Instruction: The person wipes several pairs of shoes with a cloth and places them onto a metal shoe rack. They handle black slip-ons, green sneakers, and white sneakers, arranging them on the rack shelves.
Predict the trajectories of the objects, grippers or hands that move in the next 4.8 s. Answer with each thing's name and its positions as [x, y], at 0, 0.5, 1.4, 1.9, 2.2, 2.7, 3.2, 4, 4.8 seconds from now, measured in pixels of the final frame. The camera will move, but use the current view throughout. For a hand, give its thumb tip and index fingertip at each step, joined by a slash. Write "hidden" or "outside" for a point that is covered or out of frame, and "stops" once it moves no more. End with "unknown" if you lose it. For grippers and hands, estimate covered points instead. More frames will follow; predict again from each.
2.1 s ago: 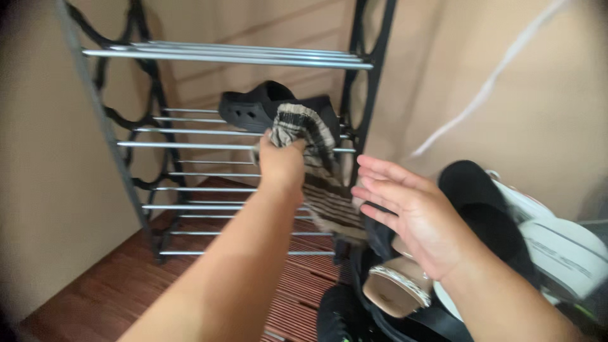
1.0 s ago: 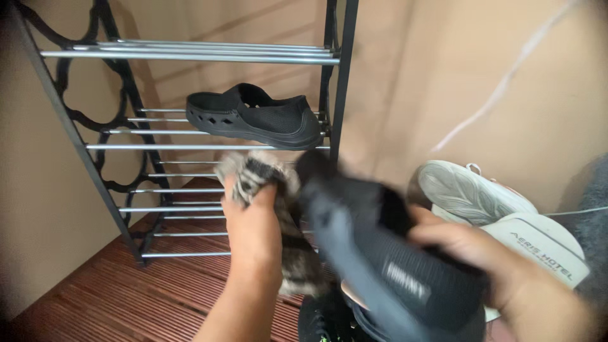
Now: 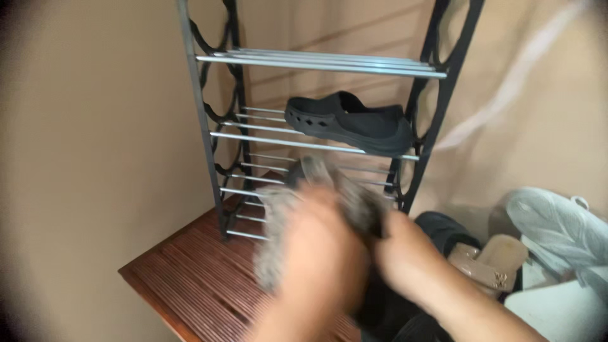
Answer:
striped cloth: [318, 195] [398, 214] [368, 104] [345, 265] [332, 278] [311, 301] stops
black slip-on shoe: [349, 123] [349, 123] [349, 123] [349, 123] [349, 123] [349, 123] [356, 120] [336, 117] [331, 123]
black slip-on shoe: [369, 247] [342, 202] [427, 200] [395, 185] [377, 214] [271, 175] [253, 157] [261, 123] [253, 123]
metal shoe rack: [313, 141] [313, 141] [313, 141] [313, 141] [313, 141] [313, 141] [313, 141] [313, 141] [299, 139]
left hand: [332, 208]/[314, 173] [357, 225]/[366, 189] [348, 171]/[350, 112] [329, 272]/[332, 229] [345, 233]/[330, 225] [274, 180]/[247, 186] [241, 152]/[229, 167] [249, 111]/[256, 128] [186, 119]/[191, 125]
right hand: [355, 237]/[347, 190] [362, 224]/[369, 193] [394, 193]/[376, 180] [429, 194]/[418, 166] [392, 192]/[386, 185] [395, 139]/[420, 97] [389, 147]/[416, 103] [347, 144]/[381, 103] [435, 154]/[441, 147]

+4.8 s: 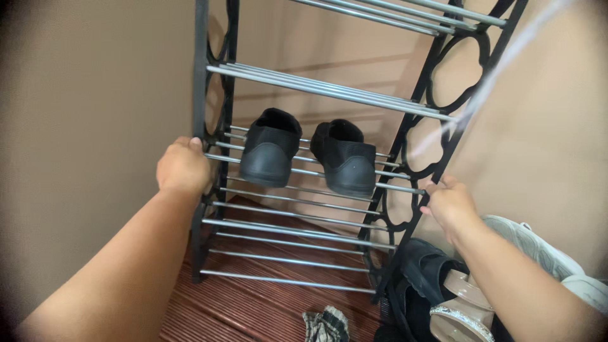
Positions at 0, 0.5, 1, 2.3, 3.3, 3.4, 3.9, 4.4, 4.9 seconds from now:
black slip-on shoe: [271, 147] [271, 147] [271, 147] [277, 141] [307, 272] [304, 249] [266, 188] [252, 179] [275, 179]
metal shoe rack: [312, 166] [309, 168] [312, 165] [329, 156] stops
left hand: [194, 141]/[194, 147] [198, 148]/[199, 157] [200, 147]/[202, 155] [279, 132]/[257, 144] [308, 279]/[267, 278] [305, 261]/[268, 258] [261, 187]/[242, 188] [242, 188]/[214, 204] [279, 175]/[244, 179]
right hand: [426, 183]/[427, 176] [416, 195]/[421, 179] [426, 191]/[427, 177] [330, 243]/[314, 245] [344, 279]/[327, 284] [344, 268]/[324, 270] [291, 216]/[282, 209] [274, 216]/[266, 209] [367, 206]/[349, 202]

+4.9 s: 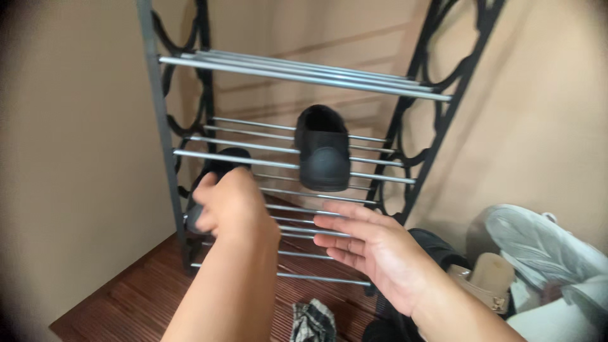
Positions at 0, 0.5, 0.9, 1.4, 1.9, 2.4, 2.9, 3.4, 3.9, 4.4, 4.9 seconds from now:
striped cloth: [313, 322] [313, 322] [313, 322] [313, 322] [313, 322] [313, 322] outside [206, 299] stops
black slip-on shoe: [323, 147] [322, 136] [342, 195] [296, 260] [303, 200] [297, 199] [297, 199] [297, 199] [276, 177] [272, 173] [271, 173]
left hand: [246, 177]/[211, 182] [338, 132]/[283, 141] [324, 232]/[295, 218] [281, 281]/[251, 277] [291, 208]/[260, 217] [313, 280]/[267, 272] [267, 299]/[269, 276] [310, 222]/[278, 189] [305, 218]/[297, 180] [293, 220]/[283, 185] [294, 222]/[279, 167]
right hand: [342, 215]/[326, 206] [400, 228]/[374, 222] [391, 246]/[377, 230] [319, 270]/[308, 253] [334, 242]/[321, 233] [339, 308]/[333, 299] [291, 297]/[286, 288] [350, 212]/[352, 189] [301, 237]/[314, 195] [283, 249]/[297, 197] [298, 253]/[302, 219]

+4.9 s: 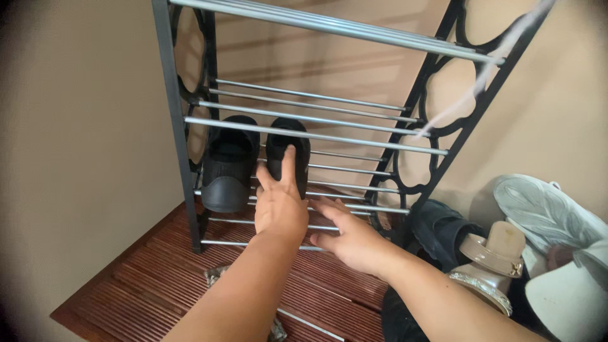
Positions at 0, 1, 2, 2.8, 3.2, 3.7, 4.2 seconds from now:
striped cloth: [217, 277] [217, 277] [211, 309] [344, 262] [373, 212] [514, 119] [546, 125]
black slip-on shoe: [288, 154] [344, 180] stops
black and green sneaker: [404, 321] [404, 321] [358, 312] [404, 288] [456, 268] [588, 305] outside
left hand: [303, 205]/[287, 145] [425, 333]/[384, 274] [271, 301]/[245, 268] [382, 258]/[363, 229] [348, 192]/[322, 172] [490, 164]/[492, 133] [523, 182]/[504, 158]
right hand: [310, 239]/[311, 201] [491, 245]/[474, 233] [368, 315]/[364, 295] [387, 274]/[369, 275] [480, 256]/[444, 250] [595, 206]/[524, 223] outside/[520, 155]

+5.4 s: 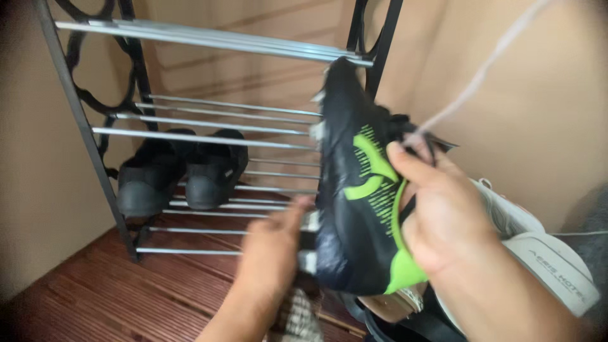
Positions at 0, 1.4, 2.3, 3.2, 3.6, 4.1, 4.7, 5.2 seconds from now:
striped cloth: [299, 314] [264, 292] stops
black and green sneaker: [366, 185] [317, 163] [286, 140] [253, 135] [293, 163] [289, 148] [160, 100] [161, 94]
left hand: [301, 182]/[303, 226] [327, 245]/[298, 196] [258, 155]/[202, 145] [254, 196]/[180, 114] [274, 237]/[228, 139] [278, 220]/[219, 128] [181, 128]/[105, 87] [187, 133]/[95, 85]
right hand: [400, 141]/[396, 127] [328, 183]/[324, 127] [310, 183]/[300, 146] [319, 109]/[314, 104] [323, 127]/[316, 108] [347, 97]/[331, 93] [303, 196]/[303, 141] [304, 201]/[298, 134]

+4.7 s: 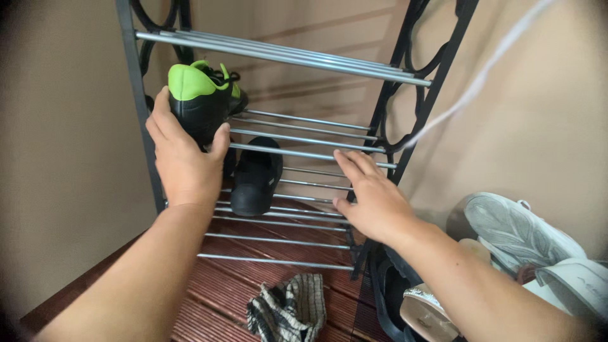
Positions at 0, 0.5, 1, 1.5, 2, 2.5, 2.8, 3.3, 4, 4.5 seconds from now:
black slip-on shoe: [257, 177] [257, 177] [257, 177] [257, 177] [257, 177] [263, 156] [266, 158] [271, 164] stops
black and green sneaker: [203, 100] [204, 95] [191, 88] [192, 92] [186, 88] stops
white slide sandal: [565, 299] [565, 299] [565, 299] [565, 299] [565, 299] [565, 299] [565, 299] [565, 299] [529, 307] [476, 270]
left hand: [228, 129]/[167, 86] [232, 134]/[159, 84] [217, 116]/[160, 69] [219, 131]/[162, 87] [244, 169]/[190, 135] [278, 199]/[258, 161] [278, 200]/[256, 161] [283, 212]/[257, 157] [450, 299]/[431, 229] [429, 258]/[413, 230]
right hand: [338, 202]/[340, 149] [338, 207]/[336, 142] [337, 208]/[336, 142] [338, 207]/[335, 141] [338, 207]/[335, 141] [339, 209]/[335, 143] [340, 209]/[337, 143] [338, 214]/[340, 154] [550, 282]/[565, 269] [504, 281]/[507, 248]

